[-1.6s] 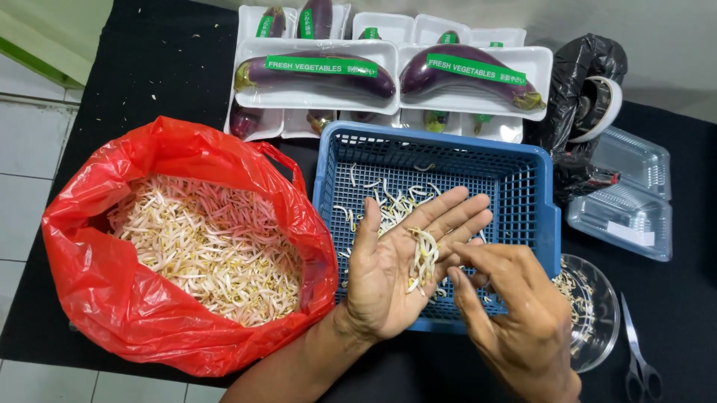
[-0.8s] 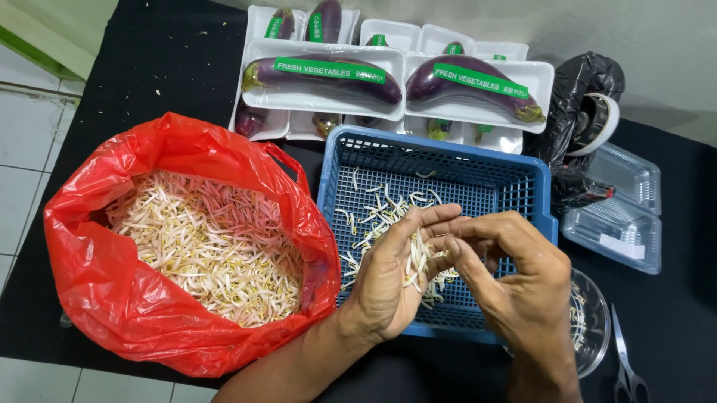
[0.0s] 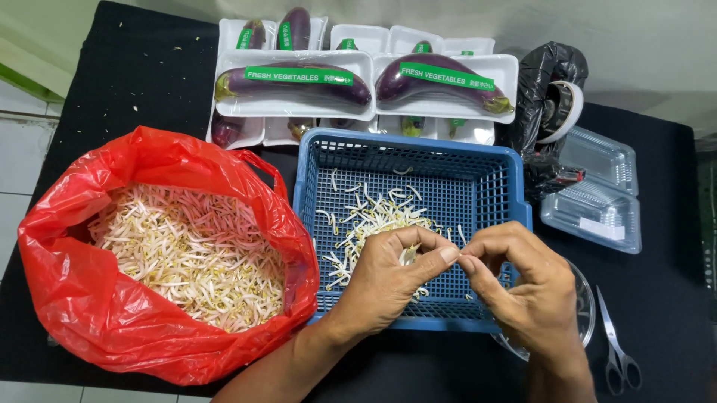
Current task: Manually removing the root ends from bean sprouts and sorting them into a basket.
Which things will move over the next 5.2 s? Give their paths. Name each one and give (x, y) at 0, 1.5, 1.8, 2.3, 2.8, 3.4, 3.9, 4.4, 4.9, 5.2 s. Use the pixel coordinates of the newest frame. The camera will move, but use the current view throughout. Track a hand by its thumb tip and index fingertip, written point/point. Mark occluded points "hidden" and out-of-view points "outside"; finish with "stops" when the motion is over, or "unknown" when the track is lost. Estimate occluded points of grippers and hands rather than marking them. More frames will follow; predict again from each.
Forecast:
small bunch of bean sprouts: (409, 255) (399, 259) (402, 246) (409, 255) (416, 263) (404, 272) (399, 251) (412, 264) (399, 264) (413, 269)
left hand: (455, 251)/(454, 257) (397, 209)/(444, 220) (443, 241)/(445, 247) (452, 254)/(450, 263) (458, 259)/(454, 268) (412, 222)/(449, 213) (430, 239)/(433, 243) (457, 259)/(454, 264) (389, 206)/(444, 222) (362, 200)/(451, 204)
right hand: (461, 259)/(463, 262) (444, 245)/(442, 242) (456, 248)/(462, 242) (552, 267)/(538, 276) (461, 281)/(473, 258) (448, 263)/(460, 240) (438, 247)/(448, 240) (469, 259)/(469, 271) (579, 306)/(580, 297) (499, 301)/(500, 283)

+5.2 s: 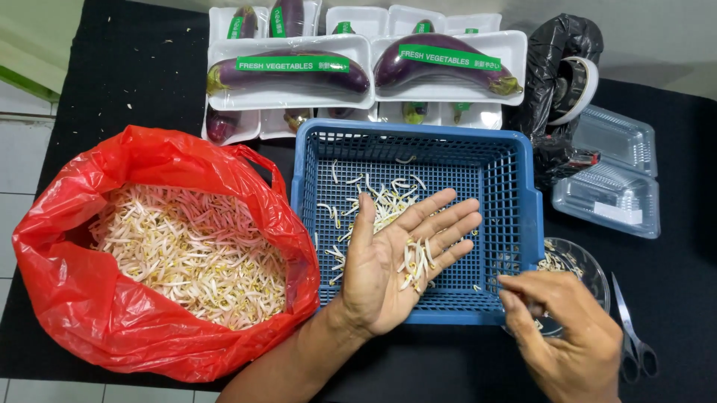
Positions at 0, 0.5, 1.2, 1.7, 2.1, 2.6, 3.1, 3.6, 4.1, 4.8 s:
small bunch of bean sprouts: (417, 263) (413, 268) (413, 246) (423, 262) (400, 268) (403, 262) (403, 256) (406, 262) (408, 267) (408, 278)
left hand: (362, 193)/(456, 194) (366, 202)/(447, 192) (457, 239)/(459, 243) (469, 262)/(462, 277) (397, 207)/(447, 214) (382, 200)/(441, 198) (450, 251)/(448, 247) (427, 228)/(439, 249) (363, 199)/(449, 199) (423, 231)/(451, 228)
right hand: (507, 294)/(508, 276) (429, 260)/(436, 265) (477, 247)/(482, 231) (491, 260)/(492, 271) (590, 286)/(598, 310) (425, 287)/(432, 273) (456, 259)/(457, 252) (504, 258)/(505, 267) (582, 295)/(579, 286) (454, 262)/(453, 247)

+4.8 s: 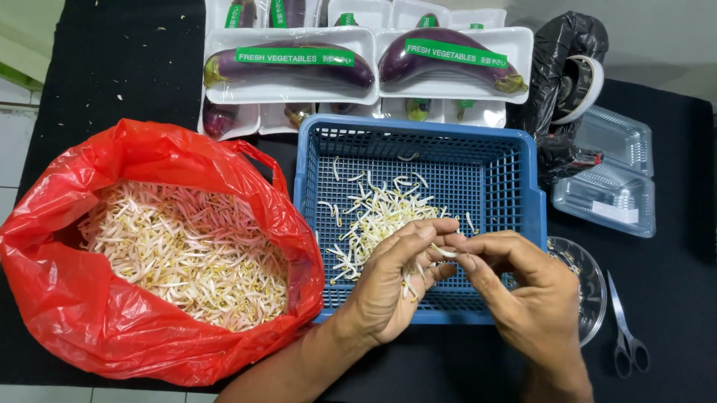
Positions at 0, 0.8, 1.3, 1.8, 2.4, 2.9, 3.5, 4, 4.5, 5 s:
small bunch of bean sprouts: (411, 278) (424, 258) (427, 257) (423, 273) (430, 285) (428, 276) (425, 266) (426, 266) (420, 269) (433, 273)
left hand: (427, 230)/(454, 226) (470, 256)/(468, 253) (470, 254)/(468, 247) (380, 202)/(463, 205) (393, 209)/(475, 216) (467, 256)/(473, 249) (473, 263)/(474, 266) (478, 263)/(478, 261) (396, 208)/(474, 228) (388, 210)/(483, 216)
right hand: (459, 261)/(458, 246) (474, 254)/(473, 258) (487, 248)/(481, 257) (595, 290)/(600, 276) (457, 274)/(458, 253) (479, 265)/(480, 255) (487, 271)/(485, 269) (491, 266)/(493, 270) (589, 282)/(587, 284) (487, 301)/(489, 286)

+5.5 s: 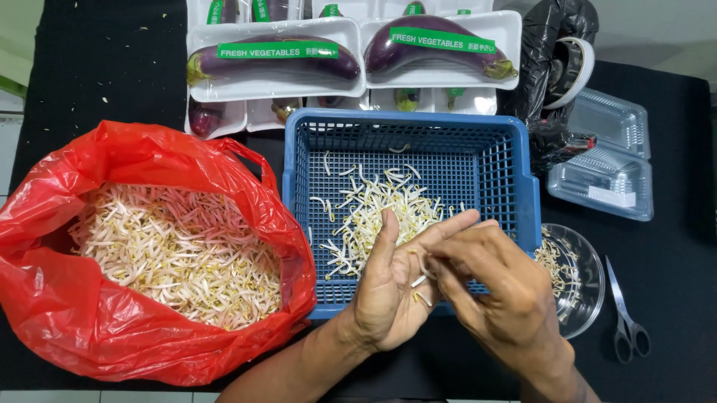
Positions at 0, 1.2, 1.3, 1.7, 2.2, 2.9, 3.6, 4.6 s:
small bunch of bean sprouts: (421, 282) (408, 268) (407, 266) (420, 267) (415, 246) (421, 230) (431, 254) (435, 261)
left hand: (387, 210)/(476, 217) (435, 228)/(461, 243) (390, 204)/(456, 218) (363, 200)/(464, 197) (390, 176)/(457, 175) (475, 213)/(473, 206) (400, 178)/(481, 198) (432, 191)/(490, 198)
right hand: (436, 260)/(437, 248) (538, 260)/(530, 271) (584, 264)/(581, 289) (469, 293)/(476, 275) (474, 229)/(470, 223) (485, 211)/(490, 206) (577, 233)/(568, 250) (476, 244)/(475, 240)

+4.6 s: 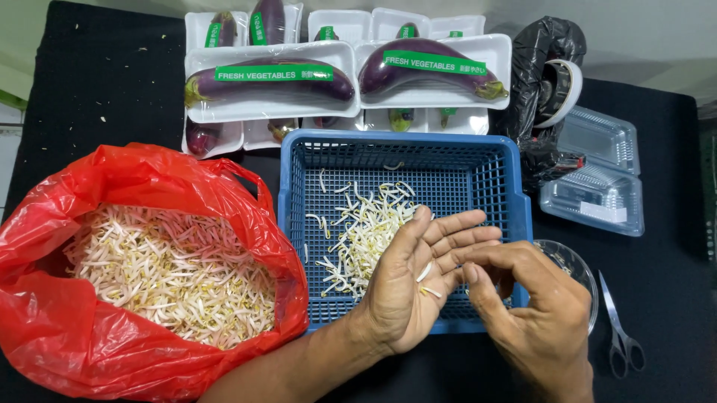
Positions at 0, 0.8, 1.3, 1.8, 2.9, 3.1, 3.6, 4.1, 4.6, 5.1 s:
small bunch of bean sprouts: (427, 280) hidden hidden (426, 285) hidden hidden (424, 286) (426, 298) hidden hidden
left hand: (424, 211)/(480, 217) (472, 242)/(477, 255) (470, 241)/(473, 240) (422, 215)/(476, 235) (483, 259)/(487, 259) (490, 266)/(490, 268) (386, 203)/(461, 209) (381, 216)/(451, 192) (252, 320)/(278, 300) (231, 307)/(252, 281)
right hand: (467, 265)/(466, 260) (486, 246)/(489, 244) (483, 245)/(484, 253) (526, 254)/(524, 267) (500, 261)/(500, 260) (501, 258)/(503, 262) (576, 294)/(579, 314) (439, 296)/(445, 290) (490, 259)/(498, 226) (502, 259)/(500, 229)

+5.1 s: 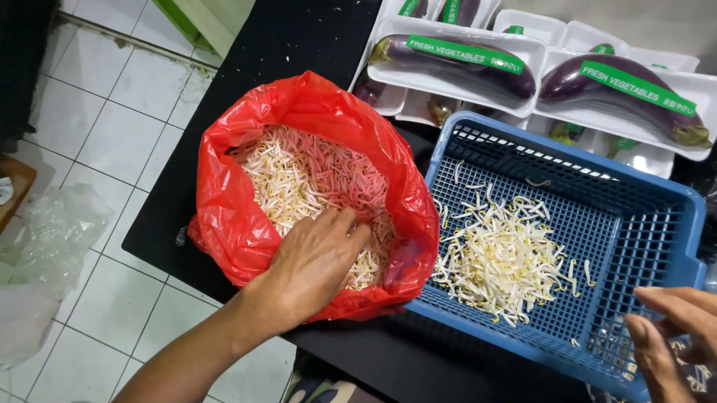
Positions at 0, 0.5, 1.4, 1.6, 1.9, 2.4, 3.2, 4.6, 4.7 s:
small bunch of bean sprouts: hidden hidden (324, 204) (326, 206) (328, 203) (430, 221) (616, 249) (650, 283) (647, 284)
left hand: (331, 257)/(356, 242) (349, 249)/(344, 247) (302, 165)/(316, 181) (312, 166)/(322, 173) (316, 170)/(342, 156) (412, 170)/(476, 160) (622, 198)/(675, 193) outside/(715, 301) outside/(708, 303)
right hand: (631, 321)/(637, 288) (596, 308)/(602, 276) (558, 298)/(561, 274) (555, 294)/(552, 272) (549, 296)/(549, 267) (558, 290)/(557, 268) (661, 281)/(699, 266) outside outside

